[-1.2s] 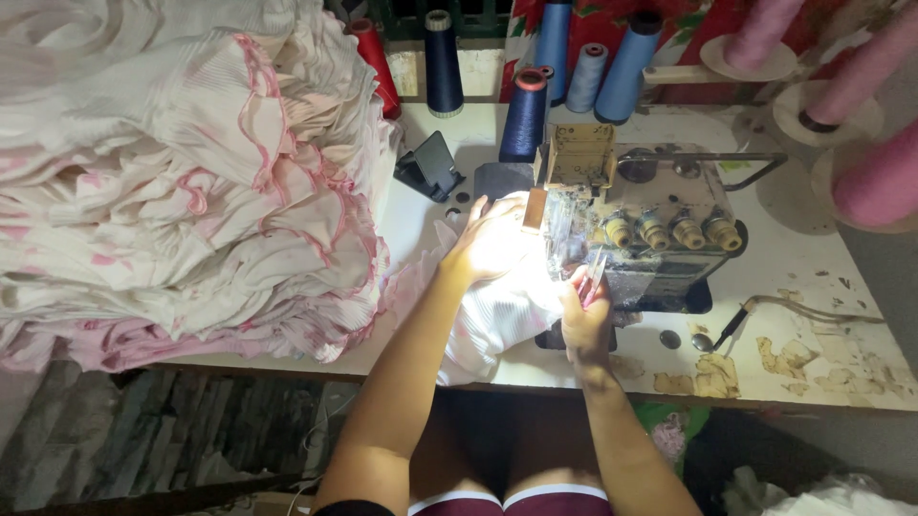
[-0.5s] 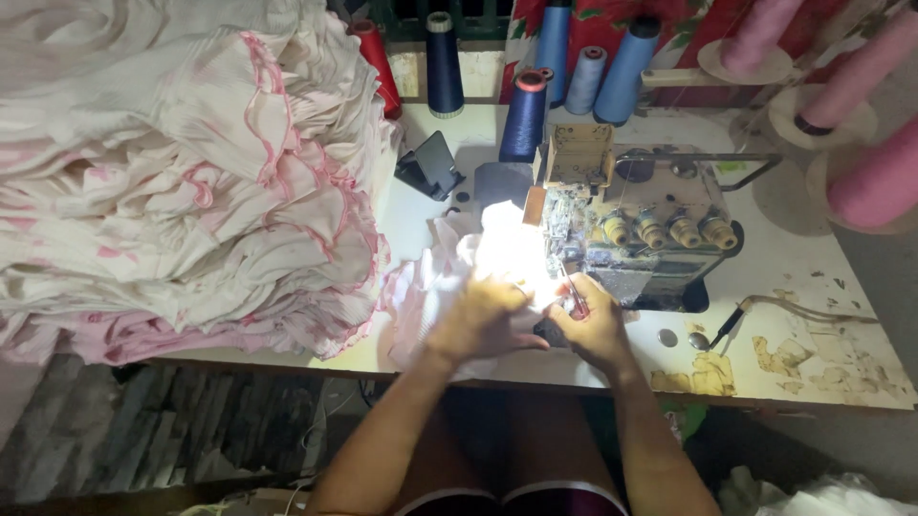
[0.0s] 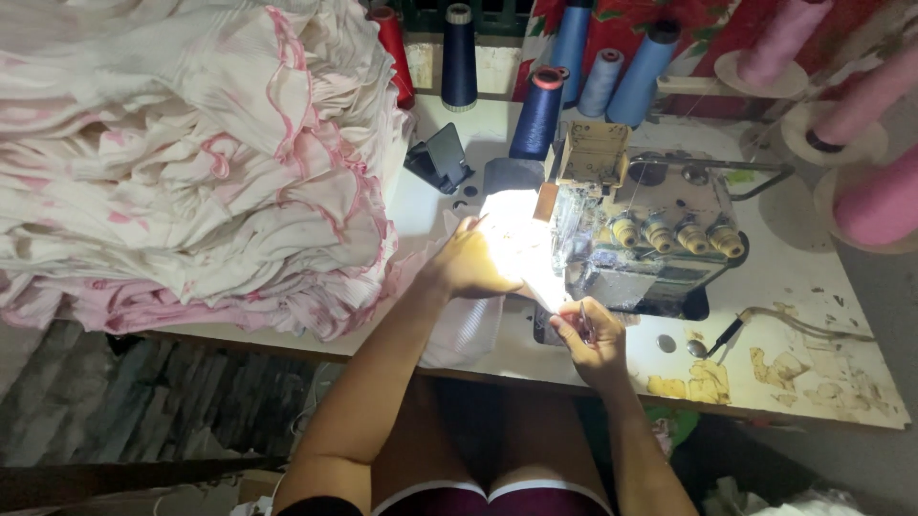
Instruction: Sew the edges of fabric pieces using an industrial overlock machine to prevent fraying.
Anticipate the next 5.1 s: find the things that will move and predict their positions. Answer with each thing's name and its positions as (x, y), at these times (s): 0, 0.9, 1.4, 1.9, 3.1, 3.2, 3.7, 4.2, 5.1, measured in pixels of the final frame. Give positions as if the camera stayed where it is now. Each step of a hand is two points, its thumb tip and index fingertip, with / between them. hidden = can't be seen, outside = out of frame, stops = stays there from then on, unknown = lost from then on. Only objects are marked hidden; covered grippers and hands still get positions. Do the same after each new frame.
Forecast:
white and pink fabric piece: (485, 294) (461, 275) (500, 274) (478, 254) (479, 260) (476, 260) (477, 277) (476, 275) (495, 271)
red-handled thread snips: (587, 328) (585, 299) (575, 342) (580, 342) (567, 338) (569, 335) (572, 332) (576, 326) (576, 323)
left hand: (529, 282)/(519, 249) (550, 307)/(546, 292) (465, 249)/(520, 210) (530, 289)/(531, 284) (540, 258)/(529, 257) (536, 268)/(519, 267) (526, 331)/(507, 318) (538, 334)/(538, 331) (502, 288)/(495, 283)
right hand: (550, 319)/(557, 318) (562, 289)/(568, 290) (553, 315)/(554, 315) (571, 310)/(569, 309) (555, 309)/(549, 308) (557, 309)/(552, 306) (557, 311)/(558, 299) (554, 309)/(557, 305) (543, 312)/(556, 306)

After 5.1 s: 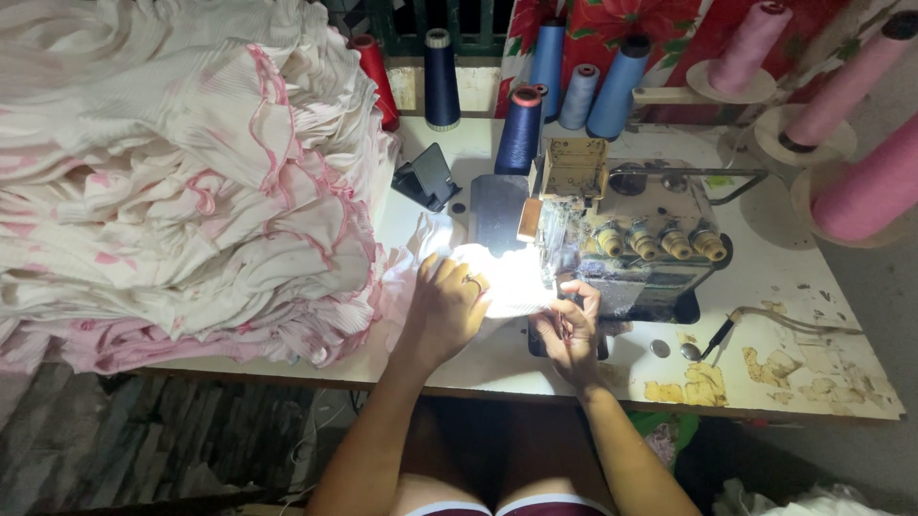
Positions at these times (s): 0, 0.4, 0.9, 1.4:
white and pink fabric piece: (480, 280) (464, 294) (460, 284) (484, 289)
left hand: (488, 296)/(481, 292) (541, 354)/(535, 351) (532, 312)/(524, 303) (477, 294)/(469, 288)

